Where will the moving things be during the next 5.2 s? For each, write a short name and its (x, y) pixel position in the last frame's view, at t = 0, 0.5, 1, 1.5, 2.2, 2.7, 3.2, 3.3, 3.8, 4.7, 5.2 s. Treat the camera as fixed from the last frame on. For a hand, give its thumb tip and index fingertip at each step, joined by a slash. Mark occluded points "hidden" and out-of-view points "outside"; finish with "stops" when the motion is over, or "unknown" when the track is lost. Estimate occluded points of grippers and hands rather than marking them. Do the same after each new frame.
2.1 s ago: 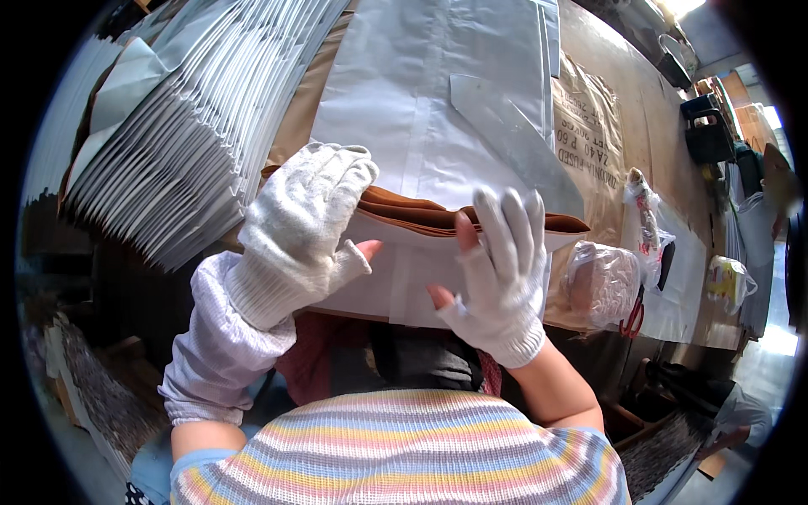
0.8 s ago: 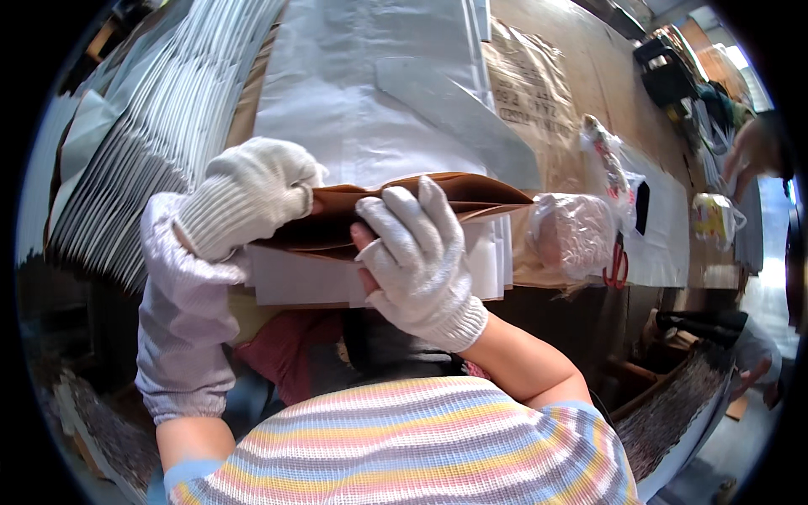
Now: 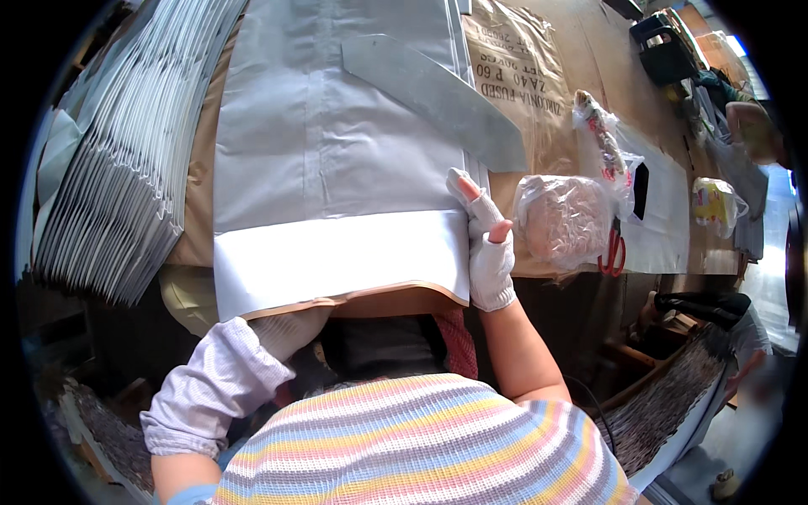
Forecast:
white paper sack with brown lining: (338, 158) (346, 153) (340, 163) (311, 152) (312, 158) (324, 154) (314, 153) (319, 150) (331, 144) (330, 119) (330, 119)
flat metal plate with pointed ends: (436, 98) (436, 98) (436, 98) (436, 98) (436, 98) (436, 98) (436, 98) (436, 98) (436, 98) (349, 205) (325, 204)
left hand: (334, 291)/(334, 254) (401, 232)/(410, 201) (368, 177)/(364, 131) (180, 231)/(237, 196) (198, 236)/(215, 201) (226, 244)/(232, 224) (277, 251)/(251, 197) (285, 248)/(258, 195) (307, 263)/(283, 194) (258, 252)/(210, 212) (292, 269)/(274, 225)
right hand: (510, 222)/(459, 180) (425, 221)/(428, 164) (404, 220)/(414, 167) (342, 230)/(328, 203) (298, 252)/(285, 234) (296, 256)/(282, 236) (305, 232)/(302, 219) (321, 177)/(319, 162) (388, 110)/(391, 75) (403, 168)/(399, 163) (382, 158)/(377, 156)

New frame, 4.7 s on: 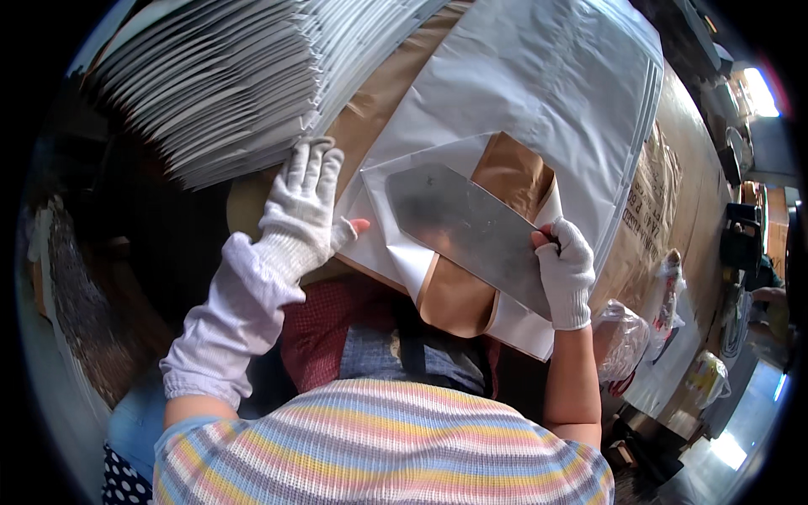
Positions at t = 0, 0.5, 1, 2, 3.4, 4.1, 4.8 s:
white paper sack with brown lining: (511, 151) (511, 151) (511, 151) (509, 155) (515, 144) (520, 145) (527, 145)
left hand: (367, 222)/(340, 151) (398, 263)/(411, 214) (385, 256)/(408, 212) (402, 227)/(409, 222) (431, 217)/(469, 194) (402, 244)/(436, 168) (404, 160)/(402, 103)
right hand: (541, 237)/(543, 232) (534, 219)/(532, 216) (476, 249)/(496, 205) (521, 293)/(513, 278) (508, 251)/(508, 248) (497, 289)/(532, 239) (516, 248)/(551, 226)

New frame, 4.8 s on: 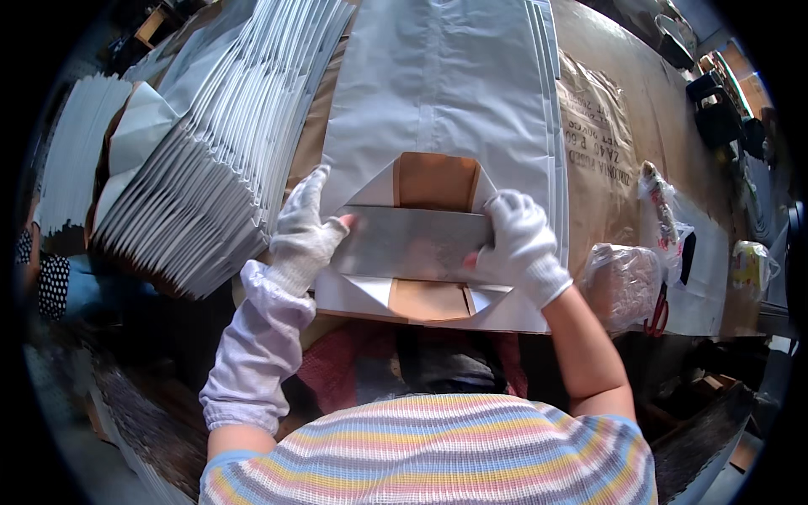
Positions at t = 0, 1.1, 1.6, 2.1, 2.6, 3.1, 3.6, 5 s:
white paper sack with brown lining: (439, 151) (431, 176) (420, 173) (421, 170) (421, 172) (427, 179) (429, 195) (189, 95)
flat metal plate with pointed ends: (414, 244) (535, 150) stops
left hand: (345, 216)/(323, 173) (389, 176)/(403, 159) (431, 186)/(423, 185) (437, 195)/(430, 187) (434, 202)/(432, 188) (432, 202)/(433, 186) (428, 172)/(422, 170) (108, 214)/(112, 203)
right hand: (475, 243)/(495, 210) (376, 237)/(379, 233) (436, 252)/(432, 230) (475, 221)/(462, 192) (475, 219)/(458, 186) (471, 204)/(461, 185) (453, 259)/(434, 239) (288, 165)/(274, 149)

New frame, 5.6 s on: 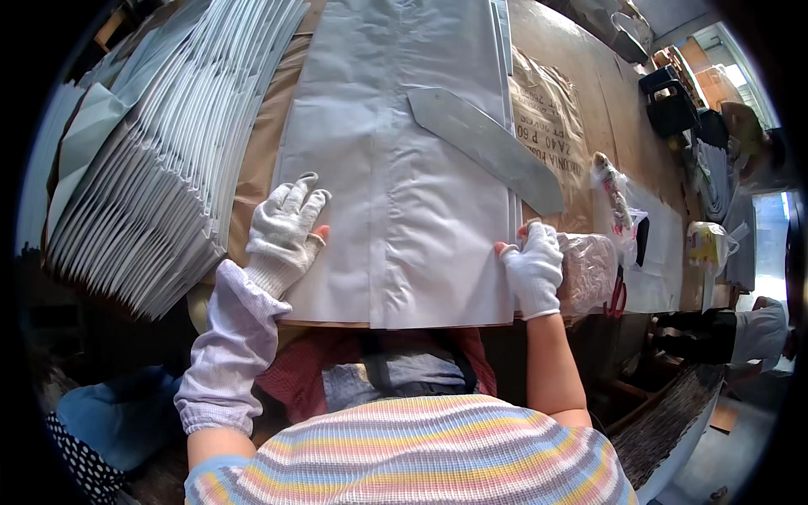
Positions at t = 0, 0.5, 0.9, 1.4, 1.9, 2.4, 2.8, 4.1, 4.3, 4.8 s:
white paper sack with brown lining: (398, 170) (399, 178) (393, 174) (393, 155) (394, 153) (390, 148) (399, 149) (398, 173) (395, 192) (397, 193)
left hand: (314, 231)/(321, 196) (285, 231)/(307, 208) (276, 246)/(290, 223) (283, 217)/(275, 229) (281, 205)/(273, 219) (286, 212)/(261, 202) (344, 241)/(335, 177) (359, 258)/(352, 234) (388, 318)/(379, 292) (434, 283)/(434, 258)
right hand: (500, 245)/(525, 232) (517, 244)/(514, 224) (498, 255)/(497, 250) (496, 222)/(498, 222) (501, 211)/(504, 211) (404, 215)/(412, 175) (437, 220)/(453, 171) (572, 257)/(523, 213) (549, 249)/(494, 216) (456, 251)/(467, 203)

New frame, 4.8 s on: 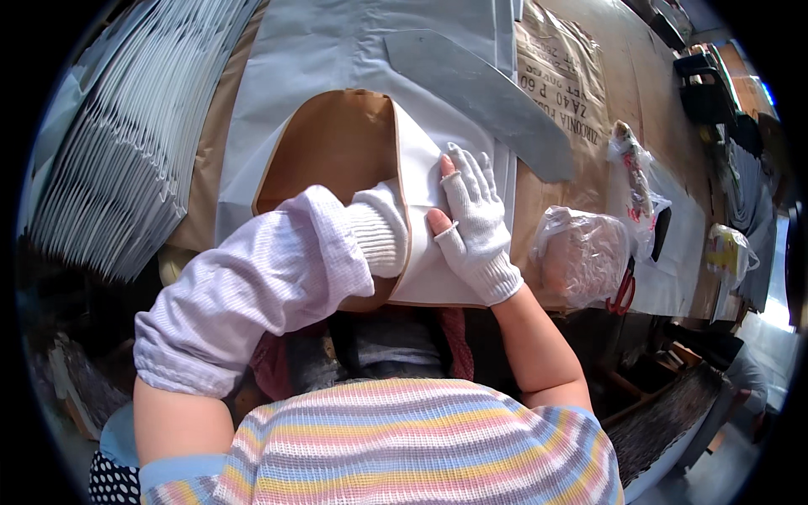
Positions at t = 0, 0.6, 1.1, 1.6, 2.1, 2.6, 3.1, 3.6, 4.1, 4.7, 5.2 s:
white paper sack with brown lining: (372, 145) (383, 146) (364, 128) (367, 130) (375, 134) (380, 130) (375, 103) stops
flat metal plate with pointed ends: (484, 98) (484, 98) (484, 98) (484, 98) (484, 98) (477, 87) (357, 215) (338, 198) (336, 197) (356, 199) (350, 198)
left hand: (405, 250)/(411, 221) (360, 161)/(375, 109) (206, 209)/(251, 164) (265, 221)/(263, 164) (292, 215)/(276, 158) (315, 226)/(292, 157) (309, 223)/(270, 163) (297, 258)/(286, 212) (288, 256)/(283, 211) (273, 261)/(279, 215) (291, 251)/(296, 219)
right hand: (430, 215)/(449, 159) (430, 225)/(449, 173) (346, 233)/(326, 203) (286, 238)/(290, 190) (328, 136)/(327, 109) (497, 112)/(518, 97) (446, 174)/(440, 167) (407, 165)/(407, 158) (383, 205)/(379, 164) (348, 237)/(353, 170) (414, 212)/(402, 197)

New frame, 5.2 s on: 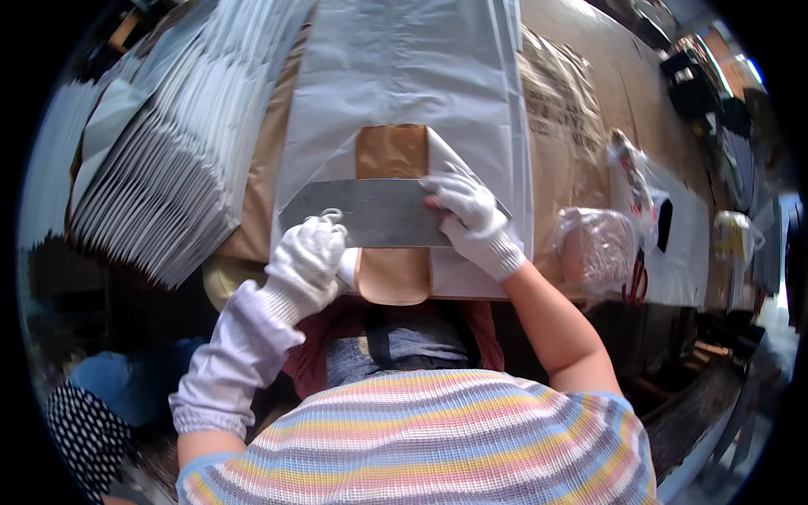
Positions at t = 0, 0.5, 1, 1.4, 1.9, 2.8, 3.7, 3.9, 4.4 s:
white paper sack with brown lining: (398, 133) (395, 130) (391, 125) (392, 129) (388, 117) (381, 150) (372, 136) (380, 143) (379, 145)
flat metal plate with pointed ends: (389, 212) (391, 192) (386, 208) (386, 208) (386, 172) (433, 87) stops
left hand: (334, 264)/(340, 234) (340, 226)/(324, 188) (344, 234)/(366, 200) (380, 253)/(399, 194) (322, 190)/(294, 148) (341, 172)/(340, 151) (325, 171)/(340, 149) (355, 165)/(373, 140) (385, 160)/(381, 159)
right hand: (444, 222)/(433, 209) (450, 226)/(470, 191) (450, 227)/(434, 202) (423, 254)/(406, 206) (462, 172)/(478, 158) (351, 188)/(359, 183) (337, 182)/(342, 195) (331, 227)/(347, 234) (423, 183)/(416, 156)

